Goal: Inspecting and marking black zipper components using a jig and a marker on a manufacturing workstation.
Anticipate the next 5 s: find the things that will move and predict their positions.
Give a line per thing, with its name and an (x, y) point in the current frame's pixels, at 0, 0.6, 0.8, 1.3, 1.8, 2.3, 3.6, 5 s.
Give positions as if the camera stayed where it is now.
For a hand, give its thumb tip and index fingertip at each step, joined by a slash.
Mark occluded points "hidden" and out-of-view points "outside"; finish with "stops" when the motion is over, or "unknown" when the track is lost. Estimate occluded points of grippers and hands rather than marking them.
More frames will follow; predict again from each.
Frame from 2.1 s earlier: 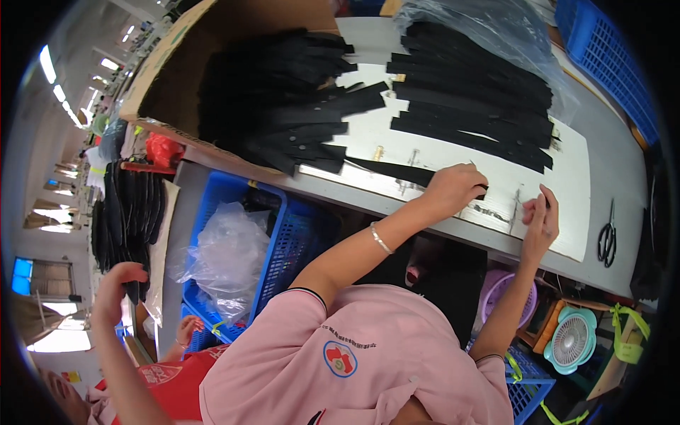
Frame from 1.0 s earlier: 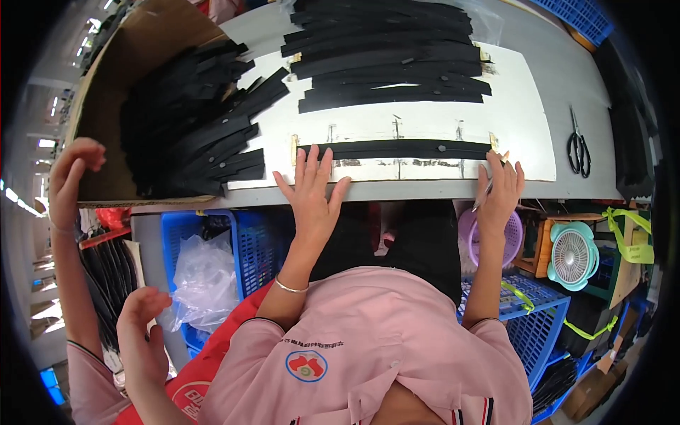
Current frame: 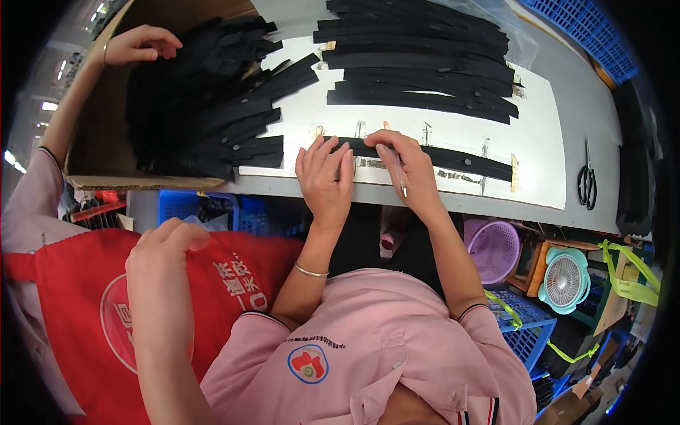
clear marking pen: (398, 173) (396, 127) (389, 125) (382, 129) (374, 136) (459, 138) (451, 145) (499, 155)
black zipper: (430, 156) (435, 157) (431, 156) (430, 157) (428, 157) (408, 157) (413, 157) (396, 156)
left hand: (347, 155)/(347, 146) (355, 159)/(353, 149) (349, 158)/(347, 149) (348, 158)/(347, 149) (347, 159)/(347, 151) (344, 160)/(344, 151) (415, 163)/(415, 157) (470, 169)/(471, 164)
right hand: (380, 147)/(374, 136) (368, 130)/(368, 130) (363, 131)/(364, 132) (361, 131)/(364, 132) (354, 143)/(359, 147) (423, 134)/(419, 136) (428, 144)/(429, 149) (484, 151)/(481, 153)

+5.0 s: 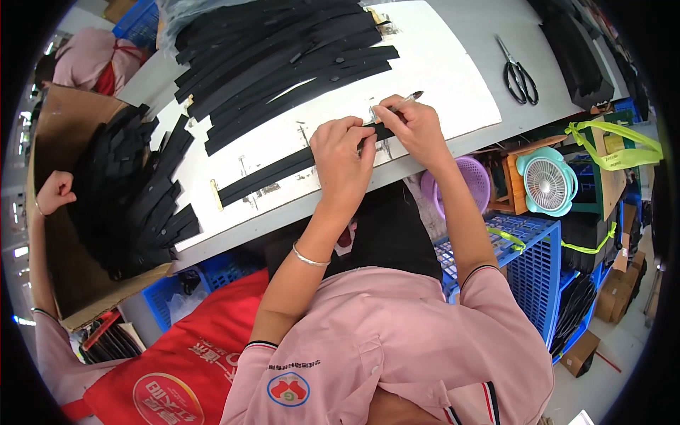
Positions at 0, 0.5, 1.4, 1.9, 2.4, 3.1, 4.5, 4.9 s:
clear marking pen: (398, 105) (399, 110) (434, 100) (427, 100) (427, 105) (412, 159) (405, 155) (278, 148)
black zipper: (308, 158) (307, 157) (294, 99) (309, 91) stops
black zipper: hidden hidden hidden (200, 163) (197, 179) (304, 154) (297, 161) (310, 155)
left hand: (372, 138)/(370, 132) (369, 137)/(367, 132) (254, 126)/(242, 103) (210, 167)/(200, 162) (231, 155)/(229, 152) (311, 174)/(293, 147) (261, 197)/(248, 183) (259, 196)/(249, 182)
right hand: (379, 111)/(379, 114) (380, 119)/(383, 123) (408, 101)/(402, 107) (402, 103)/(399, 107) (400, 102)/(394, 97) (396, 152)/(398, 127) (371, 134)/(363, 121) (251, 163)/(255, 162)

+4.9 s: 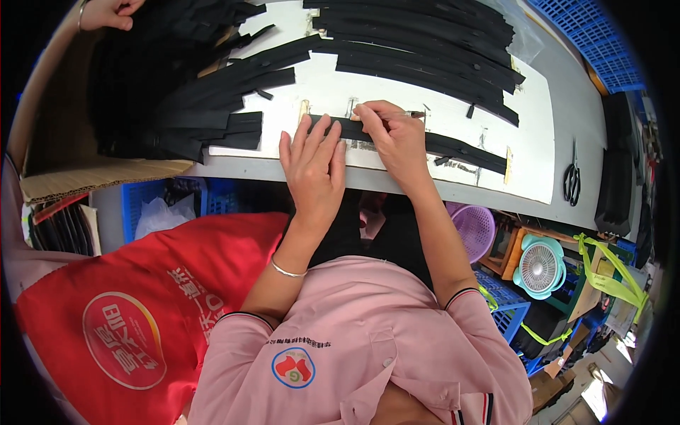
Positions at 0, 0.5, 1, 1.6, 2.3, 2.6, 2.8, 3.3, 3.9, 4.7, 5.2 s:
clear marking pen: (393, 115) (381, 118) (373, 127) (456, 136) (448, 130) (445, 130) (437, 127) (514, 152) (498, 148) (492, 150) (522, 166)
black zipper: (414, 139) (414, 141) (415, 140) (405, 141) (411, 139) (409, 135) (410, 135) (415, 137) (405, 137) (401, 133) (413, 78)
left hand: (339, 146)/(338, 126) (335, 141)/(335, 127) (335, 140)/(336, 127) (329, 143)/(331, 130) (406, 141)/(405, 133) (403, 137)/(404, 133) (403, 138)/(403, 133) (400, 138)/(400, 134) (462, 155)/(463, 149) (461, 154)/(462, 147) (450, 118)/(448, 90)
right hand: (361, 111)/(358, 112) (357, 113)/(357, 114) (350, 127)/(352, 128) (428, 126)/(425, 130) (424, 121)/(425, 126) (422, 128)/(421, 133) (419, 129)/(419, 132) (494, 138)/(485, 140) (481, 138)/(476, 140) (477, 145)/(473, 149) (503, 147)/(496, 146)

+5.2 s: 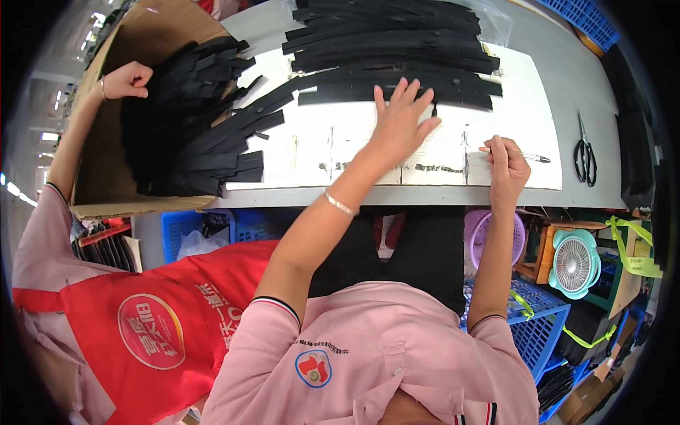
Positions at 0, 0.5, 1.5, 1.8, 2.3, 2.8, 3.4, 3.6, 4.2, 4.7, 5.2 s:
clear marking pen: (518, 155) (515, 153) (488, 198) (501, 193) (408, 136) (366, 130) (358, 139) (357, 142) (444, 136) (435, 137) (425, 142)
black zipper: hidden (254, 113) (395, 152) (398, 151) (391, 151) (399, 152) stops
left hand: (436, 124)/(428, 97) (272, 108)/(263, 98) (392, 180)/(385, 148) (348, 175)/(330, 149) (345, 174)/(328, 149) (339, 173)/(329, 152) (336, 173)/(330, 151) (334, 174)/(329, 152) (349, 171)/(344, 147) (398, 160)/(397, 154) (396, 160)/(395, 153)
right hand: (495, 141)/(488, 142) (492, 139)/(486, 136) (476, 181)/(483, 165) (491, 175)/(497, 160) (378, 135)/(373, 129) (341, 139)/(346, 137) (338, 151)/(342, 149) (340, 153)/(343, 153) (416, 137)/(415, 139) (409, 137)/(412, 136) (407, 147)/(408, 148)

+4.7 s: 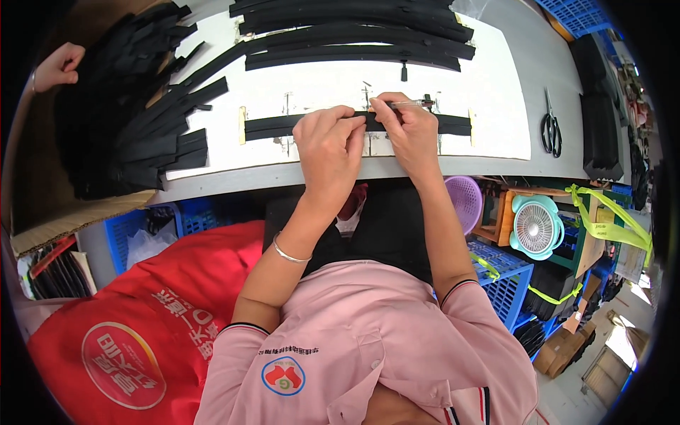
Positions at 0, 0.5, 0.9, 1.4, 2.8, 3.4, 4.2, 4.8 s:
clear marking pen: (403, 103) (390, 109) (484, 112) (475, 110) (452, 119) (496, 121) (472, 161) (433, 153)
black zipper: (363, 122) (356, 121) (355, 122) (350, 124) (343, 124) (355, 119) (352, 106) (354, 106)
left hand: (360, 128)/(359, 122) (358, 129)/(357, 121) (355, 129)/(356, 123) (426, 135)/(433, 108) (422, 128)/(422, 119) (351, 141)/(351, 125) (309, 134)/(305, 122) (311, 136)/(307, 124)
right hand: (374, 103)/(375, 102) (371, 114)/(370, 116) (457, 104)/(448, 106) (451, 105)/(442, 106) (435, 117)/(434, 120) (475, 113)/(468, 113) (463, 134)/(464, 122) (438, 143)/(435, 119)

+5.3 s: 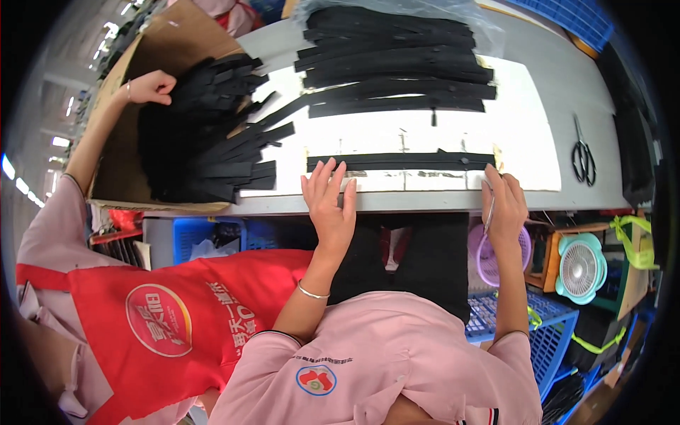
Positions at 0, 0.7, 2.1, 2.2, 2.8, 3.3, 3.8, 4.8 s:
clear marking pen: (491, 207) (475, 174) (488, 206) (490, 204) (415, 159) (372, 140) (363, 148) (438, 146)
black zipper: (402, 160) (397, 149) (403, 118) stops
black zipper: hidden (244, 141) (403, 160) (401, 160) (397, 160) stops
left hand: (350, 183)/(343, 165) (246, 145)/(242, 142) (372, 194)/(354, 163) (362, 191)/(338, 161) unknown
right hand: (490, 183)/(493, 168) (466, 167)/(468, 152) (477, 191)/(485, 170) (478, 189)/(485, 171) (387, 147)/(382, 143) (344, 146)/(351, 152) (340, 155)/(347, 163) (405, 146)/(410, 150)

